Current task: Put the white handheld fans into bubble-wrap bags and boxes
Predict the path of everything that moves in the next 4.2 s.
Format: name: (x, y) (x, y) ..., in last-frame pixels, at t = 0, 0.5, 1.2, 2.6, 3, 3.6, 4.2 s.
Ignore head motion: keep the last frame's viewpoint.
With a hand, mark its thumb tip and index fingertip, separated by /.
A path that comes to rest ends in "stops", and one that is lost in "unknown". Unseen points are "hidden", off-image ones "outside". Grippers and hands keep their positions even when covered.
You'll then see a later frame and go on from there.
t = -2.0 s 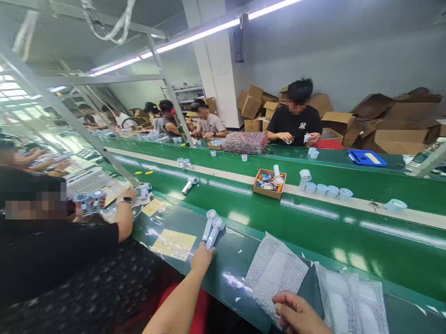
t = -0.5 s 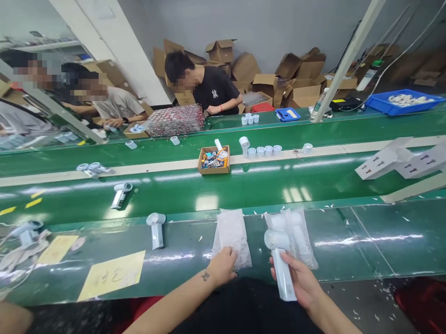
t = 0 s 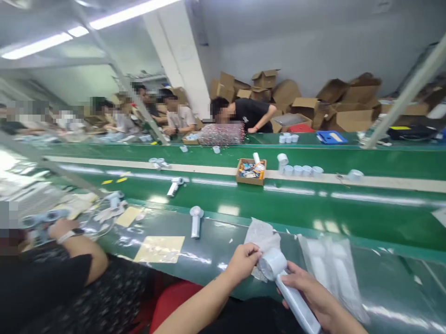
white handheld fan: (287, 287) (293, 291) (303, 298) (371, 259) (368, 265) stops
white handheld fan: (196, 221) (196, 221) (196, 221) (196, 218) (212, 221) (303, 286) (300, 295)
bubble-wrap bag: (262, 243) (255, 249) (299, 262) (368, 257) (367, 264) stops
bubble-wrap bag: hidden hidden (257, 244) (257, 244) (257, 244) (259, 243) (281, 238)
left hand: (262, 255)/(264, 261) (263, 271)/(267, 270) (287, 270)/(284, 277) (204, 226)/(200, 227) (216, 226)/(218, 234) (253, 262)/(255, 269) (277, 268)/(281, 274)

